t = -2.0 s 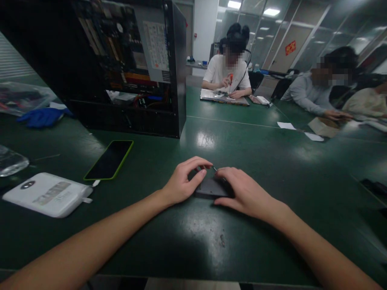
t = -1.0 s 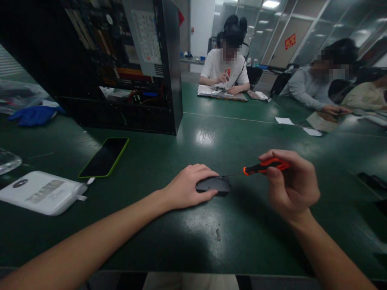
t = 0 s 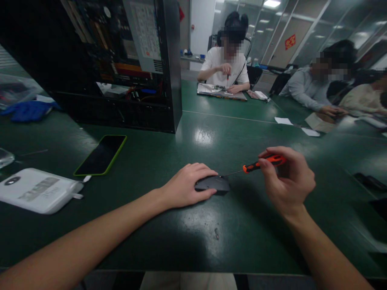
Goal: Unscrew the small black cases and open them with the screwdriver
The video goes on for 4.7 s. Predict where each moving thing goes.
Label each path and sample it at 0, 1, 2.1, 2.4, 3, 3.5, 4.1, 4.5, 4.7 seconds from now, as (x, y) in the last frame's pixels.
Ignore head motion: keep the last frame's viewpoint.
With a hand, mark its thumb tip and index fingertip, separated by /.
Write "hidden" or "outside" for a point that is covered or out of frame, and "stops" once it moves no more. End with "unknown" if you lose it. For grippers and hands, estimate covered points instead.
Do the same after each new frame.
orange and black screwdriver: (253, 166) (236, 158) (236, 161) (234, 160) (238, 153) (237, 153) (228, 159) (246, 150) (246, 152)
left hand: (215, 192)/(219, 177) (215, 192)/(219, 177) (209, 192)/(214, 175) (209, 193)/(212, 176) (210, 193)/(213, 177) (229, 171)/(231, 177) (217, 188)/(223, 169) (216, 189)/(220, 173) (220, 198)/(223, 176)
right hand: (258, 161)/(267, 151) (237, 163)/(226, 161) (238, 167)/(228, 162) (241, 162)/(231, 164) (233, 160)/(233, 158) (233, 151)/(235, 154) (227, 161)/(222, 162) (245, 153)/(239, 149) (245, 153)/(238, 149)

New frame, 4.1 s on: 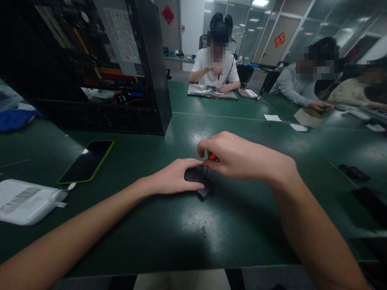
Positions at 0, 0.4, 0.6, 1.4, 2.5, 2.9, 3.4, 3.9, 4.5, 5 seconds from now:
orange and black screwdriver: (210, 160) (225, 150) (224, 152) (216, 160) (213, 164) (204, 170) (207, 168) (210, 167) (209, 165) (209, 162)
left hand: (204, 188)/(210, 169) (203, 190)/(207, 174) (207, 198)/(210, 176) (206, 189)/(208, 174) stops
right hand: (209, 161)/(205, 162) (224, 153)/(219, 149) (223, 153)/(217, 149) (215, 163)/(211, 161) (204, 172)/(207, 173) (202, 167)/(205, 170) (208, 164)/(204, 169) (207, 165)/(199, 170) (202, 167)/(199, 167) (206, 165)/(193, 163)

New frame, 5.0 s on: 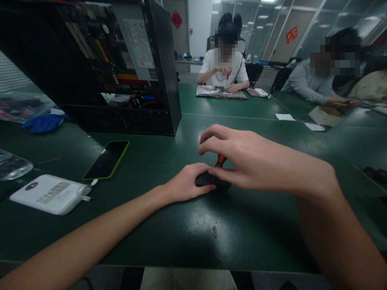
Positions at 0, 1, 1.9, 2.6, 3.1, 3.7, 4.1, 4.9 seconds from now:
orange and black screwdriver: (220, 161) (238, 168) (234, 163) (228, 163) (228, 170) (234, 179) (240, 178) (232, 181)
small black case with green circuit board: (212, 181) (208, 185) (209, 191) (209, 192) (210, 193) (209, 181) stops
flat black case lid: (211, 179) (208, 183) (209, 190) (209, 191) (210, 191) (209, 179) stops
left hand: (215, 188)/(216, 174) (205, 193)/(213, 178) (213, 203)/(219, 185) (213, 205)/(218, 188) (214, 204)/(219, 187) (215, 190)/(216, 175) stops
right hand: (217, 164)/(205, 162) (244, 167)/(236, 171) (239, 165)/(232, 166) (232, 168)/(227, 167) (231, 174)/(226, 175) (229, 185)/(231, 185) (234, 181)/(238, 184) (229, 184)/(234, 186)

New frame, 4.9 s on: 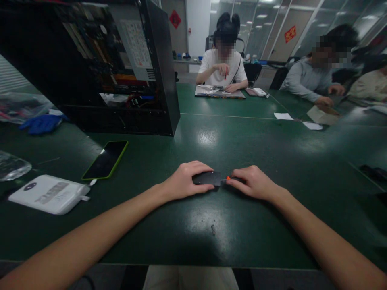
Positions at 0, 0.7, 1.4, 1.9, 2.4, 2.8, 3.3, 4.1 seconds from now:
orange and black screwdriver: (231, 180) (232, 176) (238, 174) (224, 179) (217, 183) (213, 186) (216, 185) (231, 163)
small black case with green circuit board: (206, 180) (203, 174) stops
flat black case lid: (206, 178) (203, 171) (204, 170) (206, 169) (206, 169) (205, 170) (199, 151) (202, 159)
left hand: (212, 188)/(214, 173) (198, 178)/(198, 166) (199, 178)/(199, 166) (200, 179)/(199, 167) (201, 179)/(200, 163) (201, 181)/(201, 163) (189, 154)/(193, 160) (198, 152)/(199, 153)
right hand: (227, 183)/(233, 185) (229, 179)/(233, 181) (235, 178)/(241, 180) (222, 185)/(227, 184) (219, 190)/(219, 185) (216, 194)/(210, 183) (219, 191)/(213, 182) (232, 167)/(229, 162)

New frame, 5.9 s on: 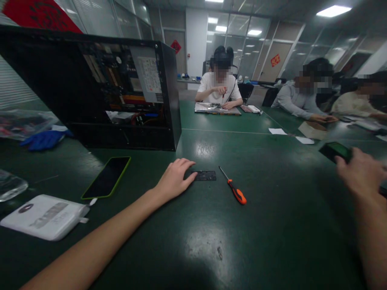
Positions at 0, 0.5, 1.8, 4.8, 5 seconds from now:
small black case: hidden hidden hidden (335, 181) (250, 175)
left hand: (196, 173)/(197, 166) (201, 171)/(202, 168) (213, 195)/(220, 190) (209, 191)/(215, 187) (206, 183)/(210, 170)

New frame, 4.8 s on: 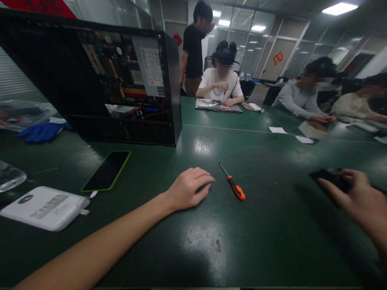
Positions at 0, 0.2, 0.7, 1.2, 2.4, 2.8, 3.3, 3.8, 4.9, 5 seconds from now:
orange and black screwdriver: (233, 183) (233, 183) (233, 183) (230, 180) (242, 170) (236, 164) (229, 161) stops
small black case: (331, 180) (249, 172) (213, 183) stops
left hand: (209, 186)/(215, 183) (206, 179)/(210, 165) (207, 183)/(211, 171) (211, 188)/(213, 178) (218, 189)/(218, 180) (216, 189)/(216, 178) (215, 189)/(214, 178) stops
right hand: (322, 181)/(339, 175) (244, 177)/(246, 166) (224, 179)/(228, 175) (236, 186)/(242, 186) (248, 167)/(249, 160) (239, 159)/(238, 159) (231, 163)/(215, 157) (221, 161)/(220, 163) (225, 160)/(216, 159) (225, 166)/(212, 161)

